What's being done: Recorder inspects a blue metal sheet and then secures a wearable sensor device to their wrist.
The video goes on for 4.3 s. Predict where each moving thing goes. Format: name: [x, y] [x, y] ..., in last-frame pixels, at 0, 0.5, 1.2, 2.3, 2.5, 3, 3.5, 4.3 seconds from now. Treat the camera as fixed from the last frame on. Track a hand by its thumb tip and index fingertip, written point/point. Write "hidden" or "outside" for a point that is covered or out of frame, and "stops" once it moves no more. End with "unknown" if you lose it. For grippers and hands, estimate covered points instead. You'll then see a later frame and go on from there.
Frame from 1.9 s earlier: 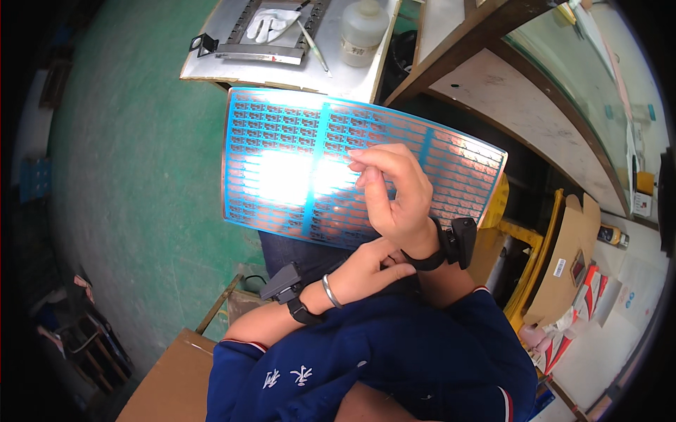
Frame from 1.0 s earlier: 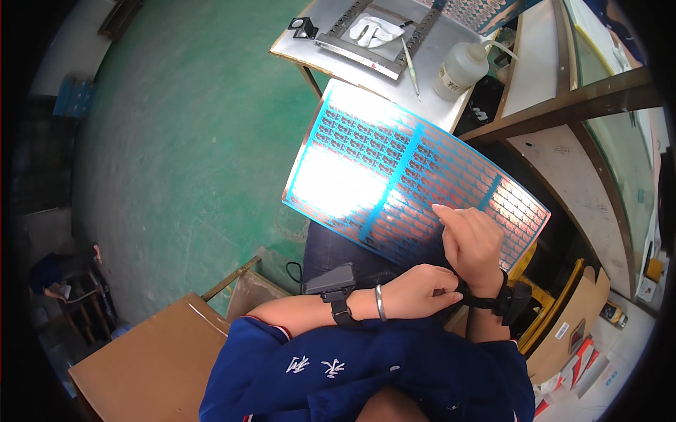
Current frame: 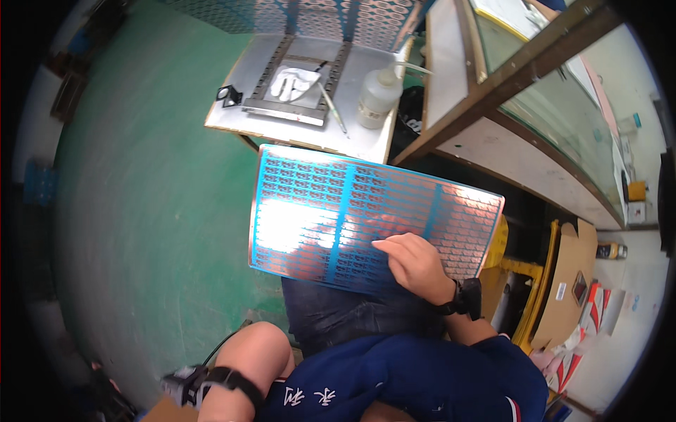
right hand: [394, 254]/[380, 245] [392, 258]/[380, 247] [391, 255]/[378, 245] [356, 209]/[343, 183] [352, 211]/[340, 186] [351, 212]/[341, 190] [349, 212]/[342, 190] [345, 209]/[339, 190]

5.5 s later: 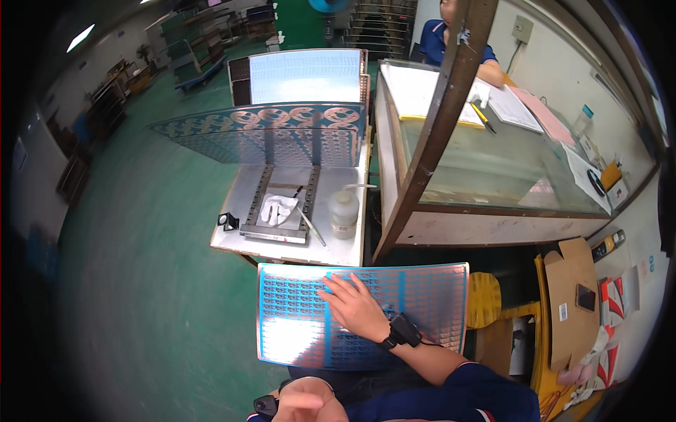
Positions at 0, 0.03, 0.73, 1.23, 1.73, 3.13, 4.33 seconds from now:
left hand: outside outside [337, 359]/[348, 355] [258, 331]/[247, 315] [257, 330]/[255, 321] [254, 336]/[247, 325] [242, 329]/[242, 321]
right hand: [333, 307]/[323, 293] [333, 307]/[324, 292] [338, 306]/[326, 293] [465, 286]/[463, 270] [475, 295]/[465, 301] [463, 296]/[449, 289] [479, 276]/[470, 267]

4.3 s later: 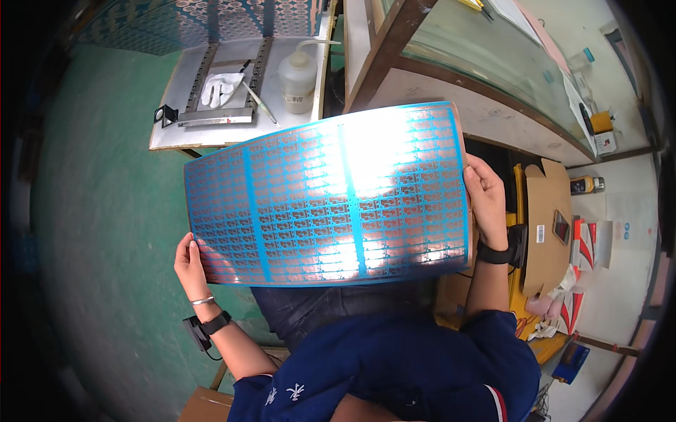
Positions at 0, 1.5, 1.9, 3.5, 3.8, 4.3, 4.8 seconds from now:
blue and copper patterned metal sheet: [322, 197] [299, 191] [322, 223] [297, 218] [300, 216] [308, 213] [304, 209]
left hand: [191, 241]/[190, 232] [178, 244]/[178, 234] [197, 246]/[183, 233] [217, 232]/[206, 212] [249, 229]/[237, 204] unknown
right hand: [466, 168]/[453, 156] [507, 182]/[503, 166] [502, 191]/[487, 179] [450, 195]/[437, 178] [450, 197]/[436, 180] [454, 198]/[435, 181] [444, 191]/[427, 174]

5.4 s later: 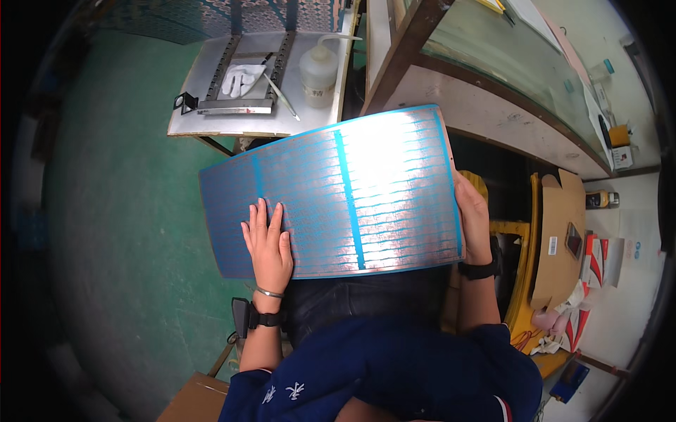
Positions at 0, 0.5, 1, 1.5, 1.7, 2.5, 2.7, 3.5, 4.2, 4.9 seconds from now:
right hand: [460, 184]/[443, 167] [458, 183]/[439, 166] [457, 184]/[440, 169] [457, 184]/[441, 170] [454, 184]/[439, 170] [447, 188]/[438, 175] [451, 184]/[450, 169] [345, 259]/[333, 249] [343, 249]/[336, 245] [343, 251]/[338, 246]

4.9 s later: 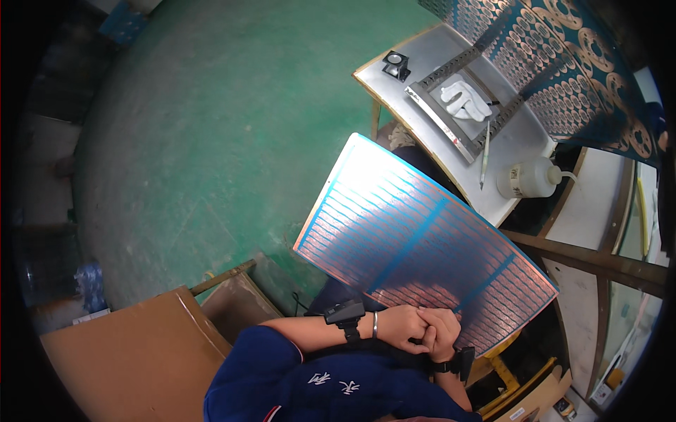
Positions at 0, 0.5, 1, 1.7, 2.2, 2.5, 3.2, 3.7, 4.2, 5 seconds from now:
blue and copper patterned metal sheet: [428, 253] [428, 253] [428, 253] [436, 263] [431, 262] [423, 253] [425, 244] [415, 245] [412, 75] [511, 32]
left hand: [424, 350]/[417, 339] [422, 346]/[419, 339] [424, 337]/[422, 327] [335, 209]/[322, 186] [340, 214]/[333, 183] [400, 257]/[413, 227] [404, 255]/[416, 231] [386, 250]/[397, 233] [316, 227]/[322, 209] [397, 259]/[408, 259]
right hand: [428, 325]/[422, 313] [429, 323]/[423, 313] [437, 324]/[434, 308] [523, 325]/[534, 313] [517, 324]/[516, 307] [507, 316]/[505, 301] [504, 272]/[525, 249] [477, 239]/[483, 227] [554, 247]/[566, 236] [557, 33]/[561, 34]

